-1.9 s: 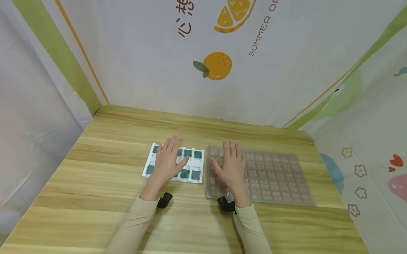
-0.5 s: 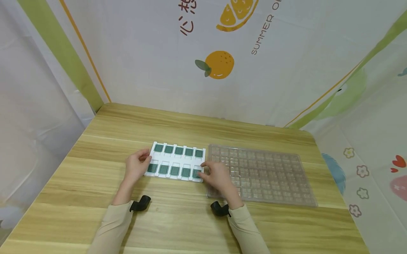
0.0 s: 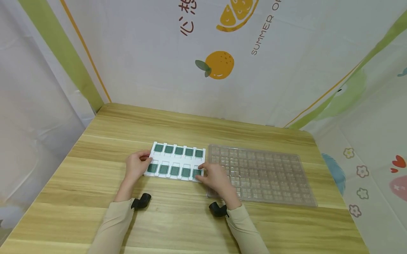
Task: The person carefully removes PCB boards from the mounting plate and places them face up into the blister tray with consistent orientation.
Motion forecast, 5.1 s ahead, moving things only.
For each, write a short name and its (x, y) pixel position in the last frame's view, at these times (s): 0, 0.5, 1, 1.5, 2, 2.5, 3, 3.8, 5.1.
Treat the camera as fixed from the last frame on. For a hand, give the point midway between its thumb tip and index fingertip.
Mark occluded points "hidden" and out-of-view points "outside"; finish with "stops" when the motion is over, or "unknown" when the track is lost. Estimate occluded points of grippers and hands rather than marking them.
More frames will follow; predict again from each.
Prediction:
small green square PCB: (197, 173) (197, 173) (197, 173) (197, 173) (199, 170) (205, 166) (210, 162) (215, 152) (216, 149)
right hand: (194, 173) (194, 175) (194, 175) (194, 175) (197, 171) (201, 168) (207, 163) (212, 153) (213, 150)

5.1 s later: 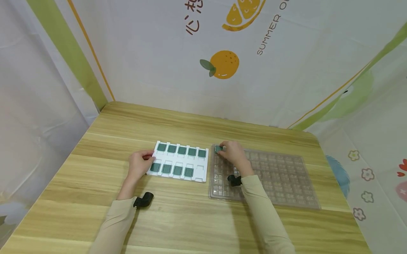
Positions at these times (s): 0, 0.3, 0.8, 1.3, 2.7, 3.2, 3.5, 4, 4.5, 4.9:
small green square PCB: (189, 172) (189, 172) (189, 172) (189, 172) (189, 172) (189, 172) (189, 171) (189, 171) (197, 165) (204, 162)
right hand: (216, 150) (216, 150) (216, 149) (211, 152) (187, 169) (186, 174) (186, 174) (186, 172) (194, 166) (201, 164)

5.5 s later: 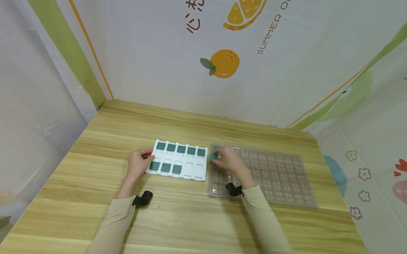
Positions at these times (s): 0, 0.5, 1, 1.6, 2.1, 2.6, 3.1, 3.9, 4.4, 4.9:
small green square PCB: (214, 157) (223, 152) (226, 150) stops
right hand: (210, 158) (219, 154) (223, 151) (224, 151) (223, 151) (221, 151) (220, 151) (211, 154) (198, 159) (183, 165)

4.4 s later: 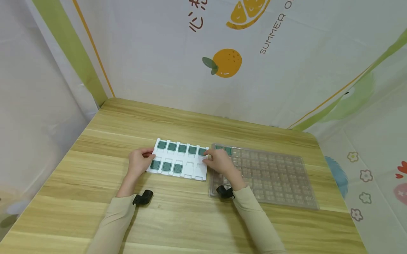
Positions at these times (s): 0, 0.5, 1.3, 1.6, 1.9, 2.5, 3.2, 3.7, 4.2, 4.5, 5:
small green square PCB: (178, 168) (178, 168) (178, 168) (178, 168) (178, 168) (183, 165) (197, 162) (206, 162) (218, 159) (224, 158) (232, 155)
right hand: (199, 158) (184, 164) (175, 169) (175, 169) (175, 169) (181, 166) (195, 163) (204, 163) (216, 160) (222, 159) (229, 157)

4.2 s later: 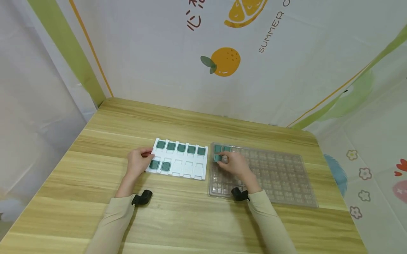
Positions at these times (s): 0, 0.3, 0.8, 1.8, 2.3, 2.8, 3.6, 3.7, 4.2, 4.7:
small green square PCB: (218, 158) (223, 157) (231, 154) (237, 149) stops
right hand: (215, 160) (221, 159) (228, 156) (234, 151) (234, 151) (232, 151) (225, 155) (224, 155) (215, 157) (204, 160)

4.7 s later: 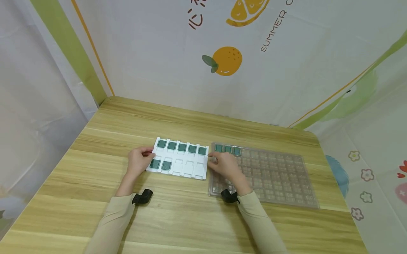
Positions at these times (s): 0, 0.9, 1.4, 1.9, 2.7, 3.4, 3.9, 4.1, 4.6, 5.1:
small green square PCB: (167, 165) (167, 165) (167, 165) (167, 165) (166, 165) (166, 166) (170, 165) (174, 164) (181, 163) (189, 161)
right hand: (205, 160) (186, 162) (178, 164) (169, 165) (163, 167) (163, 166) (167, 165) (170, 164) (178, 163) (186, 161)

